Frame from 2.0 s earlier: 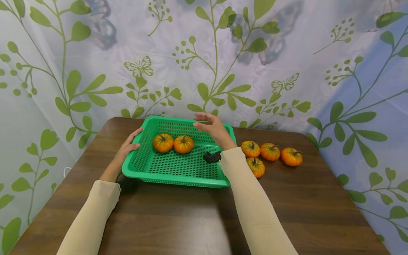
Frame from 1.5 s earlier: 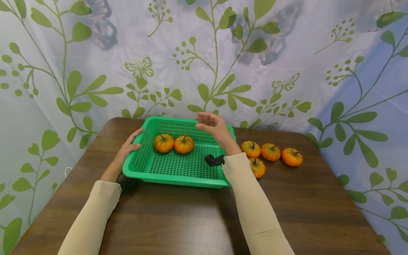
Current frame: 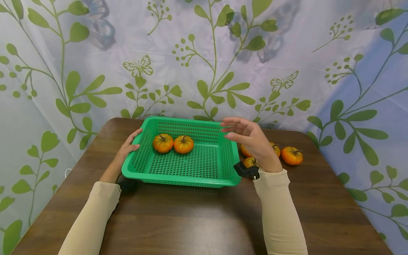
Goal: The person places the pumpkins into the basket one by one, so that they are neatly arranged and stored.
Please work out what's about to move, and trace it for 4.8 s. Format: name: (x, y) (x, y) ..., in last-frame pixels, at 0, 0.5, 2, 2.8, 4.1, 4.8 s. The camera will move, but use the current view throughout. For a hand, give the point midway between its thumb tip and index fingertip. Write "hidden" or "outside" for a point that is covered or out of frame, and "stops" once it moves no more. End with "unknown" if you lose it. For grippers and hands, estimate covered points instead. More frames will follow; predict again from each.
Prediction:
right hand: (228, 128) (241, 128) (262, 144) (265, 156) (263, 165) (263, 165)

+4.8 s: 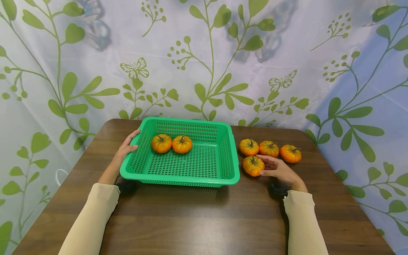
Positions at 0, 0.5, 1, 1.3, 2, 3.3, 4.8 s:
small orange pumpkin: (253, 166) (254, 164) (255, 160) (255, 156) (252, 151) (230, 144) (204, 139)
right hand: (262, 164) (263, 163) (264, 159) (264, 156) (262, 151) (239, 143) (212, 136)

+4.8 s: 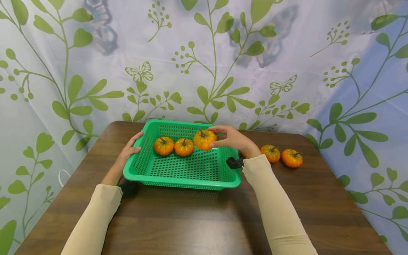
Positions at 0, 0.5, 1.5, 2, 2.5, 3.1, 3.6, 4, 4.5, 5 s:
small orange pumpkin: (205, 140) (204, 140) (205, 146) (204, 147) (203, 146) (204, 149) stops
right hand: (212, 137) (210, 138) (209, 143) (210, 145) (209, 143) (208, 139) (209, 134) (211, 130) (223, 131) (237, 129)

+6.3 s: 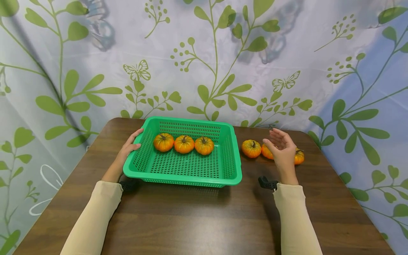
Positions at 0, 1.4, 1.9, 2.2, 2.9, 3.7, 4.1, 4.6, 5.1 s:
small orange pumpkin: (298, 157) (298, 157) (298, 157) (298, 157) (293, 155) (296, 153) (298, 149) (295, 144) (287, 141)
right hand: (272, 134) (304, 151) (307, 155) (305, 157) (301, 155) (305, 154) (307, 150) (304, 145) (297, 141)

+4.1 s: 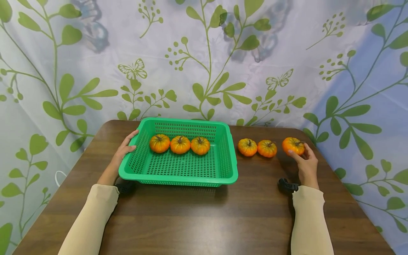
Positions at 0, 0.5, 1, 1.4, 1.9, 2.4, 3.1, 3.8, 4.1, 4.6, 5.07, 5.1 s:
small orange pumpkin: (293, 147) (290, 141) (282, 139) (274, 137) (265, 136) (251, 139) (231, 142) (205, 143) (196, 145) (182, 148) (174, 153) (173, 153)
right hand: (302, 147) (299, 142) (291, 139) (282, 137) (273, 135) (259, 138) (237, 140) (211, 141) (201, 142) (186, 146) (177, 151) (177, 151)

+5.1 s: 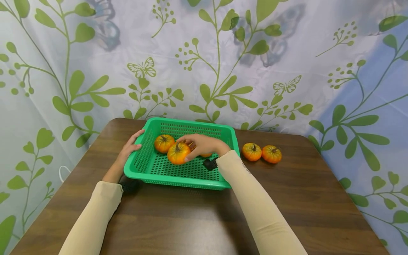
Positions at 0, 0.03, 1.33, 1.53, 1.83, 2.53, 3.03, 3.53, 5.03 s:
small orange pumpkin: (179, 154) (178, 154) (162, 162) stops
right hand: (183, 152) (182, 152) (166, 159) (165, 159) (164, 158) (166, 156) (168, 149) (171, 136) (210, 130)

